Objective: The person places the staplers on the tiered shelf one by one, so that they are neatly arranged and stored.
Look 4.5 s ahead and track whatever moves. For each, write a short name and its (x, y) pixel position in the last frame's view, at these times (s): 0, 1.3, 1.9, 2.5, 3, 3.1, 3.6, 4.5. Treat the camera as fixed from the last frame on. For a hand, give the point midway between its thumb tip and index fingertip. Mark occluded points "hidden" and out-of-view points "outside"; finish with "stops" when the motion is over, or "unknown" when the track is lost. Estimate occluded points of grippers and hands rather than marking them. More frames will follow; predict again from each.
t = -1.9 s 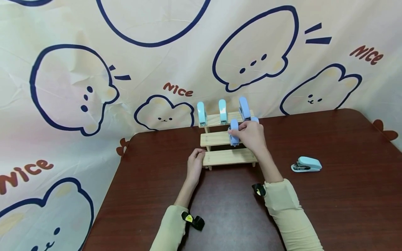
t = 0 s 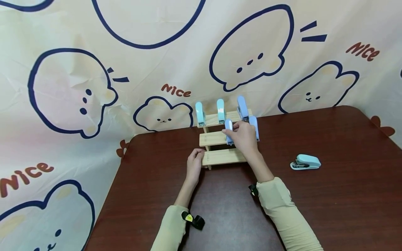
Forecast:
cream stapler: hidden (284, 204) (286, 206) (278, 184) (274, 177) (274, 177) (274, 176) (265, 177)
right hand: (223, 130) (261, 164) (274, 192) (264, 172) (266, 165) (266, 164) (266, 166) (258, 168)

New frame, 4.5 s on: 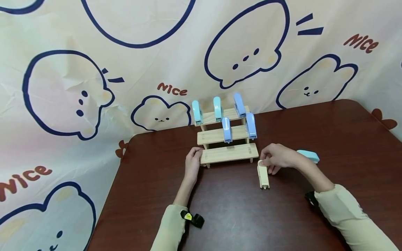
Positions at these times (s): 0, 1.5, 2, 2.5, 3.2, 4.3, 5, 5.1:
cream stapler: (263, 174) (267, 168) (265, 165) (261, 162) (264, 144) (259, 119) stops
right hand: (256, 165) (263, 168) (261, 163) (252, 153) (259, 136) (259, 111) (256, 110) (255, 110)

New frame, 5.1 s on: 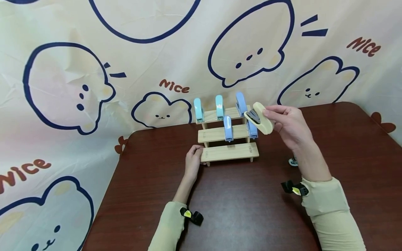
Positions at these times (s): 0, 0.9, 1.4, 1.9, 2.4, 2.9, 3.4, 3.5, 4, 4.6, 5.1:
cream stapler: (260, 119) (251, 121) (245, 125) (238, 121) (228, 123) (216, 125) (212, 127) (210, 127) (208, 129) (207, 131) (205, 132)
right hand: (258, 109) (249, 113) (241, 116) (237, 111) (229, 113) (218, 115) (210, 117) (208, 118) (204, 121) (202, 124) (201, 126)

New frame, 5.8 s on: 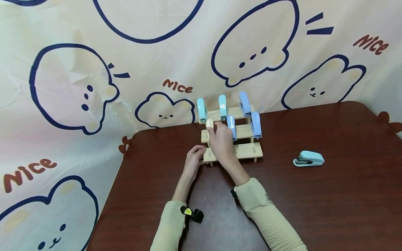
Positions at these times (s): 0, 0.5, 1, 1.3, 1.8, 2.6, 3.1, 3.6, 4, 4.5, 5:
right hand: (206, 126) (207, 123) (231, 111) (265, 105) (300, 122) (291, 146) (296, 151) (299, 151) stops

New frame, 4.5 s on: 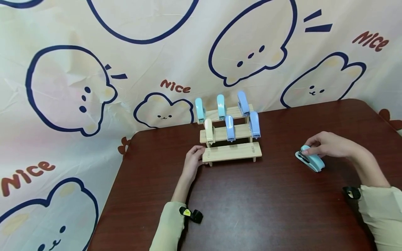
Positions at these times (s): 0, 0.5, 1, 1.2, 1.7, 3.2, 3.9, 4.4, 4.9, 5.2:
light turquoise stapler: (310, 159) (310, 159) (307, 154) (306, 154) (300, 148) (289, 143) (284, 145) (277, 143) (273, 143) (272, 142)
right hand: (298, 153) (298, 152) (299, 152) (299, 151) (295, 143) (286, 138) (281, 139) (274, 138) (270, 138) (268, 137)

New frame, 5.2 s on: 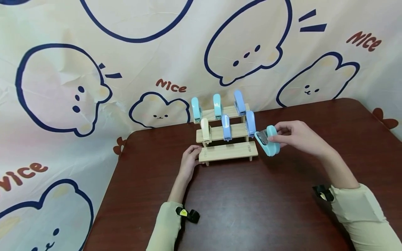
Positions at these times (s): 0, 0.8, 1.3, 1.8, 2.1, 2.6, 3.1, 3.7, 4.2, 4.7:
light turquoise stapler: (268, 142) (260, 144) (256, 147) (252, 150) (250, 152) stops
right hand: (264, 136) (256, 139) (251, 143) (247, 146) (245, 149) (244, 152) stops

